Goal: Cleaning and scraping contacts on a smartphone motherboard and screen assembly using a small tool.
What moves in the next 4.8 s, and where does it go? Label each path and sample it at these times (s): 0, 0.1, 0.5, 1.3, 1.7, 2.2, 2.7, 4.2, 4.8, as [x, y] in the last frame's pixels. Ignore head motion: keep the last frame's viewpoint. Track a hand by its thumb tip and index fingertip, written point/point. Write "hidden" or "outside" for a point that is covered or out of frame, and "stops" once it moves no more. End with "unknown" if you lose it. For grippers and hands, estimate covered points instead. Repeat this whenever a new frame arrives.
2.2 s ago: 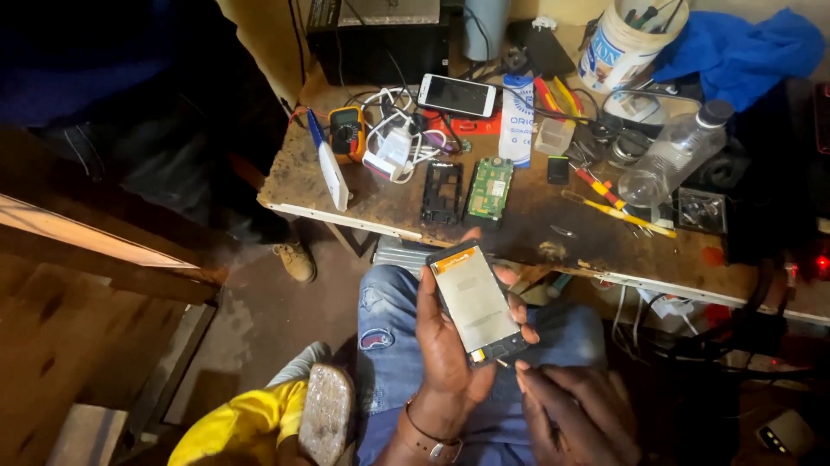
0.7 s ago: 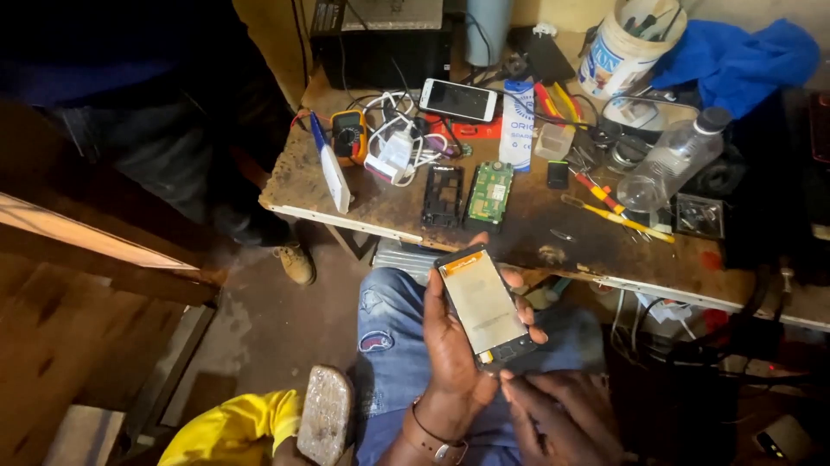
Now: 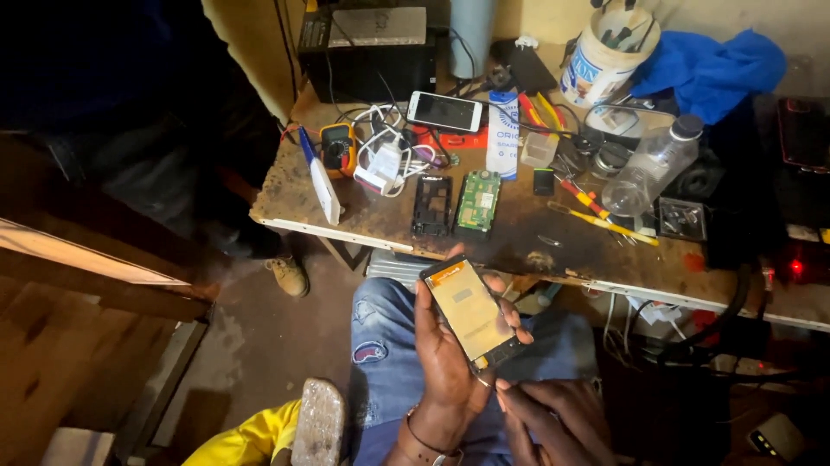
smartphone screen assembly: [471, 312] [470, 313] [470, 311] [485, 313] [473, 305] [453, 298] [516, 346] [480, 313] [486, 321]
dark metal tweezers: [498, 387] [497, 387] [497, 385] [508, 377] [506, 377] [506, 377] hidden [533, 404] [533, 394]
left hand: [419, 288]/[461, 248] [418, 287]/[460, 247] [421, 285]/[455, 247] [443, 288]/[469, 251] [426, 291]/[445, 246] [405, 290]/[421, 244] [423, 312]/[468, 273] [502, 325]/[494, 298] [492, 313]/[496, 307]
right hand: [509, 392]/[501, 386] [509, 395]/[501, 384] [509, 385]/[499, 381] [516, 374]/[507, 373] [511, 382]/[503, 383] [515, 385]/[512, 376] [571, 341]/[571, 331] [533, 424]/[526, 417] [529, 407]/[527, 407]

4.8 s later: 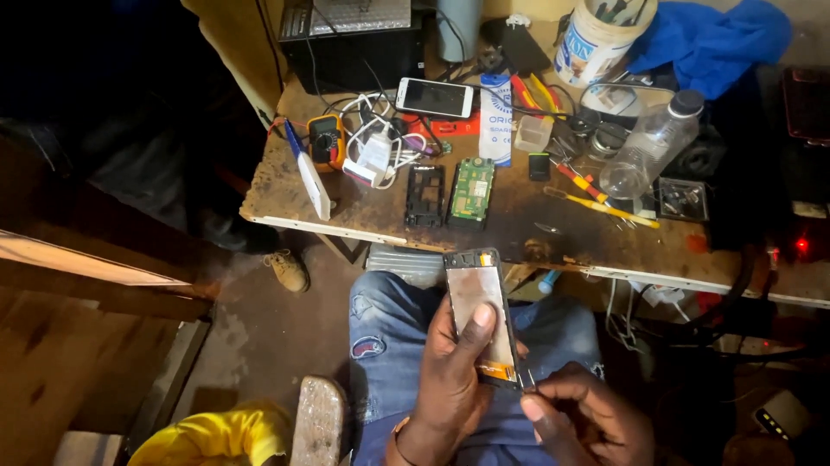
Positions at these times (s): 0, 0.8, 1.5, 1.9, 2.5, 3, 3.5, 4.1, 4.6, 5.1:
smartphone screen assembly: [481, 317] [478, 316] [476, 315] [477, 315] [484, 326] [482, 323] [471, 282] [496, 255] [478, 235] [477, 229]
dark metal tweezers: [532, 391] [530, 389] [532, 391] [534, 396] [530, 408] [529, 401] [508, 336] [513, 301] [505, 271] [504, 261]
left hand: [487, 309]/[492, 301] [484, 309]/[485, 295] [484, 307]/[489, 300] [485, 306]/[490, 297] [491, 320]/[495, 297] [488, 315]/[496, 298] [477, 276]/[482, 264] [503, 253]/[507, 244] [486, 235]/[489, 227] [482, 237]/[480, 214]
right hand: [528, 404]/[526, 404] [521, 403]/[529, 403] [524, 400]/[534, 398] [530, 410]/[536, 399] [537, 418]/[532, 429] [523, 415]/[522, 415] [507, 347]/[507, 352] [513, 305]/[513, 308] [504, 274]/[502, 274] [499, 265]/[499, 263]

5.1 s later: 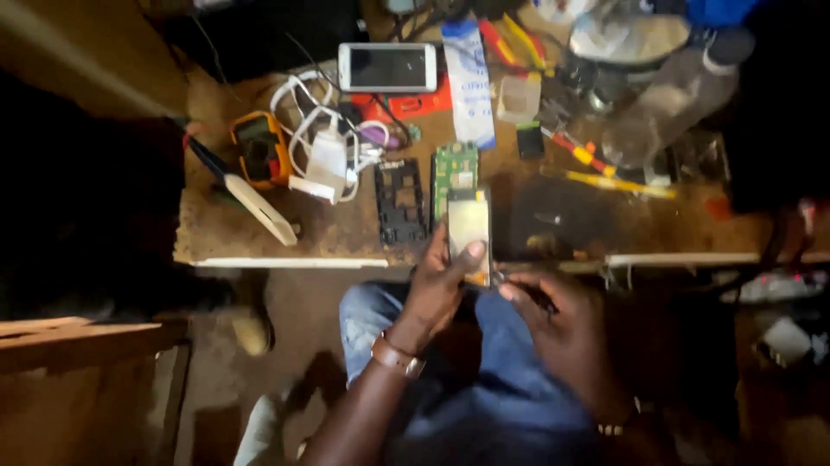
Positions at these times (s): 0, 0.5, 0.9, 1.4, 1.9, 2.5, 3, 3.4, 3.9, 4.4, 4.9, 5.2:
dark metal tweezers: [511, 285] [514, 261] [507, 256] [510, 260] [506, 260] [500, 266] stops
right hand: [506, 292]/[505, 287] [527, 271]/[517, 260] [519, 261]/[508, 257] [519, 270]/[505, 259] [516, 268]/[504, 259] [513, 269]/[500, 263] [514, 267]/[502, 260] [512, 265]/[501, 259] [513, 264]/[502, 259] [509, 268]/[499, 261] [508, 270]/[499, 263] [510, 276]/[497, 267]

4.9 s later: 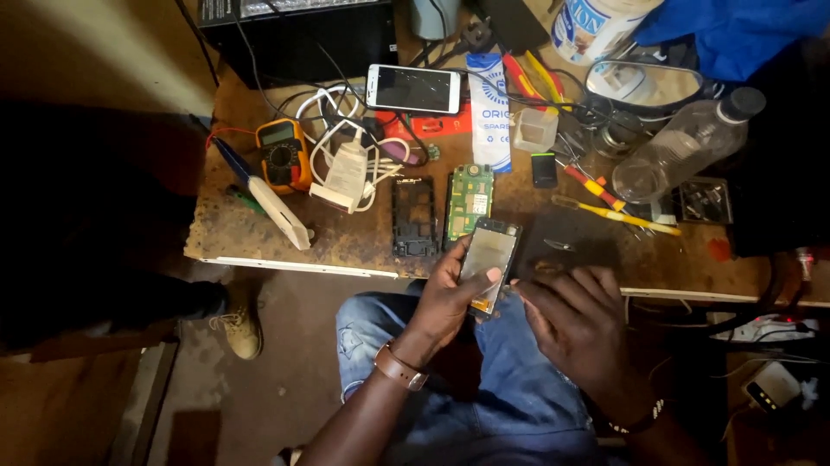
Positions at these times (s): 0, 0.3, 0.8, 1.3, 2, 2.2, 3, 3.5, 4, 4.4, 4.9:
dark metal tweezers: [516, 287] [517, 290] [519, 294] [518, 289] [515, 293] [516, 287] [518, 285] [513, 290] [511, 294] [508, 300] [507, 306]
right hand: [524, 292]/[516, 285] [526, 298]/[513, 288] [528, 302]/[517, 292] [529, 296]/[517, 287] [525, 295]/[515, 287] [527, 290]/[517, 282] [526, 291]/[519, 286] [524, 295]/[514, 290] [524, 298]/[513, 293] [522, 304]/[509, 298] [521, 312]/[507, 304]

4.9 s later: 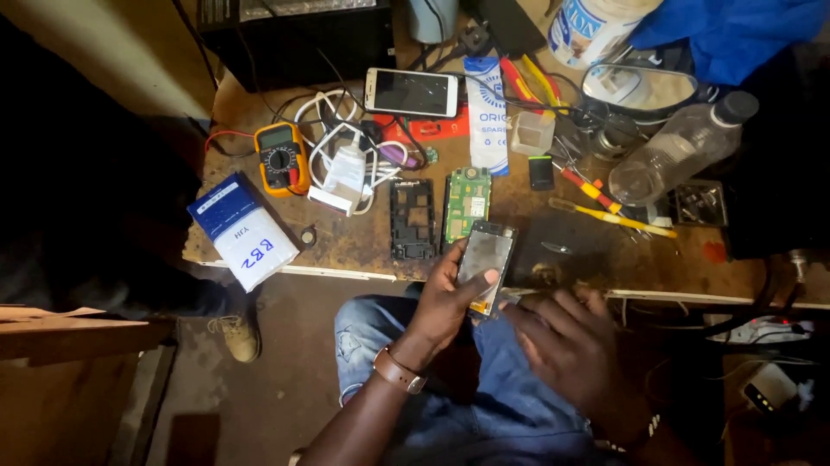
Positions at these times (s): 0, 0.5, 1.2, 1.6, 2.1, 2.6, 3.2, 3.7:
dark metal tweezers: [504, 308] [505, 306] [518, 289] [516, 294] [513, 286] [601, 226] [593, 232] [593, 232]
yellow toothbrush: [612, 219] [612, 219] [612, 219] [612, 219] [612, 219] [602, 214] [653, 227] [552, 321]
left hand: [495, 272]/[490, 237] [495, 272]/[487, 235] [492, 270]/[478, 233] [494, 270]/[484, 235] [491, 271]/[477, 235] [487, 267]/[472, 232] [499, 273]/[480, 235] [477, 256]/[483, 239]
right hand: [519, 314]/[504, 306] [518, 317]/[504, 310] [526, 292]/[521, 287] [521, 302]/[514, 289] [524, 297]/[514, 284] [609, 224]/[604, 214] [659, 261]/[657, 249] [568, 353]/[559, 316]

